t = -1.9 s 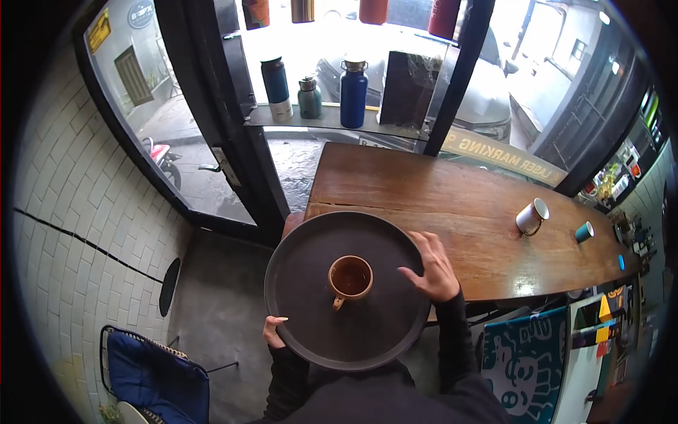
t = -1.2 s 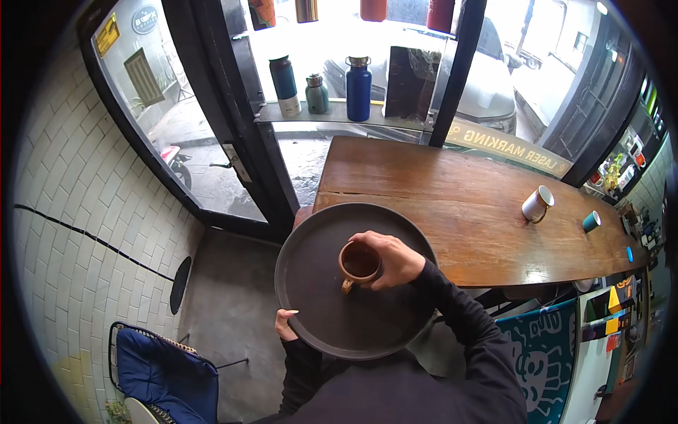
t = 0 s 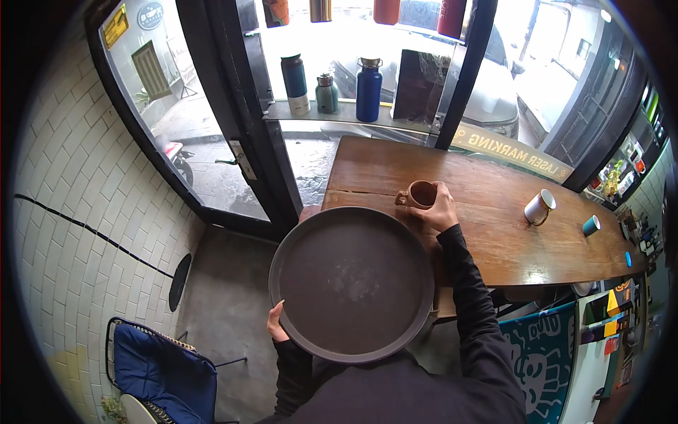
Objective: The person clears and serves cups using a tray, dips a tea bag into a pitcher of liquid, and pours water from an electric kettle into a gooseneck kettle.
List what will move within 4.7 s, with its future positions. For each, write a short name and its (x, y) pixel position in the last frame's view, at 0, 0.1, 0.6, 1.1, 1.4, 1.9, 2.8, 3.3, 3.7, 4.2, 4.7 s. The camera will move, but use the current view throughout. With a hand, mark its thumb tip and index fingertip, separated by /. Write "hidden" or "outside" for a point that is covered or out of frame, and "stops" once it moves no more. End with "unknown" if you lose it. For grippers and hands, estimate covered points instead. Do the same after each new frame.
round dark brown serving tray: (352, 284) (352, 284) (353, 280) (437, 329) (518, 383) outside hidden hidden hidden hidden hidden
left hand: (276, 304)/(289, 298) (276, 303)/(289, 296) (276, 293)/(291, 286) (339, 317)/(355, 316) (471, 351)/(477, 356) (543, 404)/(542, 411) unknown
right hand: (412, 207)/(431, 186) (414, 209)/(436, 187) (424, 255)/(431, 256) (497, 335)/(502, 336) (541, 404)/(543, 406) outside unknown

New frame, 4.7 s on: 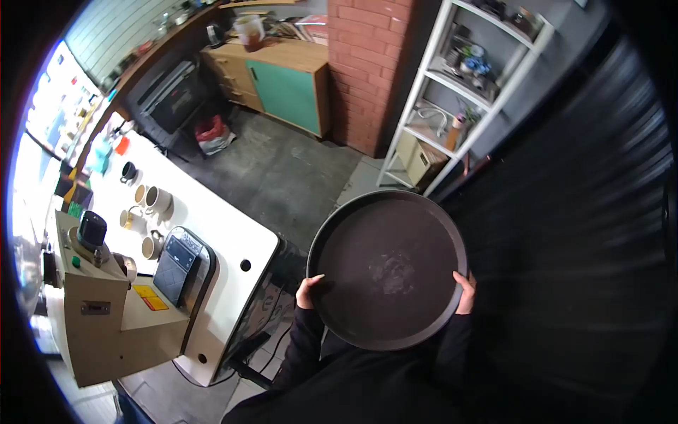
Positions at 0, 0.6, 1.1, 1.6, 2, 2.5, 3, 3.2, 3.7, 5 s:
round dark brown serving tray: (387, 269) (385, 123) (308, 84) (279, 74) (279, 66) (287, 64) (290, 55) stops
left hand: (309, 279)/(322, 275) (323, 126)/(333, 126) (272, 98)/(274, 102) (249, 83)/(251, 86) (251, 68)/(251, 71) (257, 66)/(258, 70) (264, 61)/(260, 62) (259, 62)/(256, 64) (224, 74)/(224, 76) (133, 163)/(122, 181)
right hand: (460, 274)/(456, 263) (442, 121)/(442, 114) (343, 66)/(339, 64) (308, 61)/(303, 60) (308, 61)/(311, 59) (311, 67)/(318, 62) (309, 55)/(316, 54) (306, 45)/(309, 42) (241, 46)/(240, 48) (146, 141)/(149, 143)

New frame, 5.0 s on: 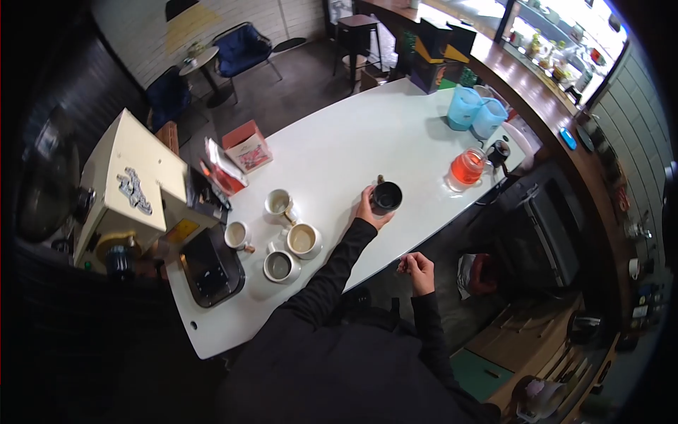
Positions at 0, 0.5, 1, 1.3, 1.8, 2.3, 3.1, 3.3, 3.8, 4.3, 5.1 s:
black mug with a brown handle: (386, 197) (391, 193) (388, 199) (424, 218) (500, 279) (517, 270) (466, 167) (462, 158) (448, 141) (468, 145) (471, 145)
black gooseneck kettle: (498, 154) (498, 154) (498, 154) (498, 154) (498, 154) (498, 154) (497, 154) (496, 154) (505, 142) (503, 129) (503, 132)
left hand: (393, 213)/(373, 185) (401, 211)/(382, 182) (406, 212)/(389, 186) (438, 236)/(432, 201) (503, 254)/(520, 261) (514, 252)/(527, 250) (456, 149)/(469, 149) (447, 139)/(462, 138) (435, 124)/(443, 122) (452, 126)/(463, 128) (456, 127)/(469, 129)
right hand: (409, 255)/(403, 260) (435, 265)/(428, 268) (438, 268)/(432, 270) unknown

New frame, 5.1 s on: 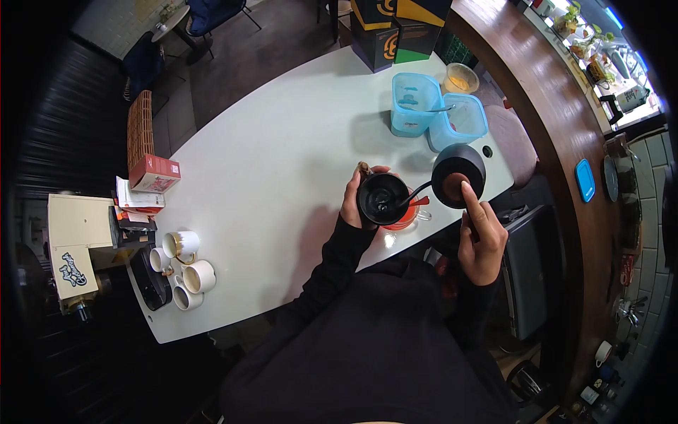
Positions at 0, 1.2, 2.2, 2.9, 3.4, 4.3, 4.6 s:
black gooseneck kettle: (459, 175) (467, 174) (470, 178) (469, 178) (467, 177) (480, 189) (466, 185)
left hand: (353, 171)/(384, 169) (355, 173)/(387, 172) (355, 172)/(385, 174) (357, 171)/(389, 175) (359, 173)/(389, 176) (359, 177)/(394, 182) (360, 178)/(394, 182)
right hand: (473, 223)/(468, 181) (476, 226)/(476, 185) (481, 222)/(483, 186) (479, 223)/(479, 187) (476, 218)/(483, 181) (480, 215)/(502, 184) (470, 212)/(489, 181)

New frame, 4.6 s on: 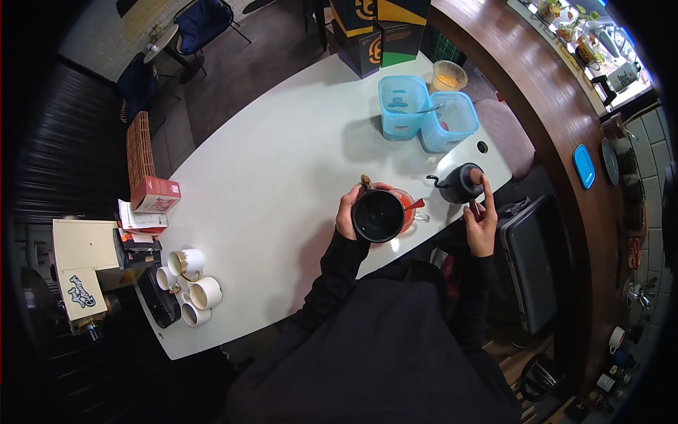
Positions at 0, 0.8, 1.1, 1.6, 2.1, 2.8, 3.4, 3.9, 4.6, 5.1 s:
black mug with a brown handle: (377, 215) (375, 216) (378, 215) (400, 235) (423, 320) (453, 421) outside (496, 423) (502, 401) (503, 396)
black gooseneck kettle: (463, 183) (449, 177) stops
translucent plastic pitcher of tea: hidden hidden hidden hidden outside outside outside outside outside (487, 422)
left hand: (352, 186)/(387, 188) (347, 188)/(381, 186) (352, 188)/(386, 186) (382, 203)/(419, 198) (426, 286)/(454, 302) (471, 413)/(468, 419) (482, 423)/outside (510, 415)/(505, 420) (516, 393)/(509, 400) (515, 388)/(510, 395)
right hand: (468, 211)/(485, 177) (455, 203)/(469, 172) (455, 202)/(472, 171) (469, 236)/(494, 212) (456, 342)/(467, 333) outside outside outside outside outside

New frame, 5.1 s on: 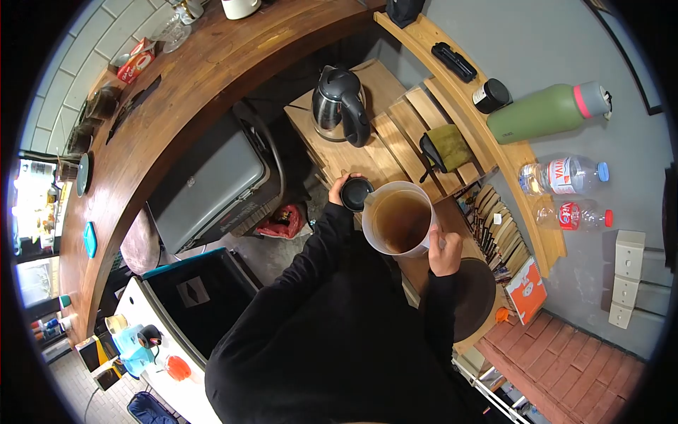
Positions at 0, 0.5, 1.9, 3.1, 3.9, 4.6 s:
translucent plastic pitcher of tea: (399, 219) (395, 217) (388, 214) stops
right hand: (433, 226)/(437, 242) (424, 223)/(428, 236) (410, 217)/(417, 226) (400, 213)/(408, 226) (400, 213)/(407, 224) (411, 215)/(417, 226)

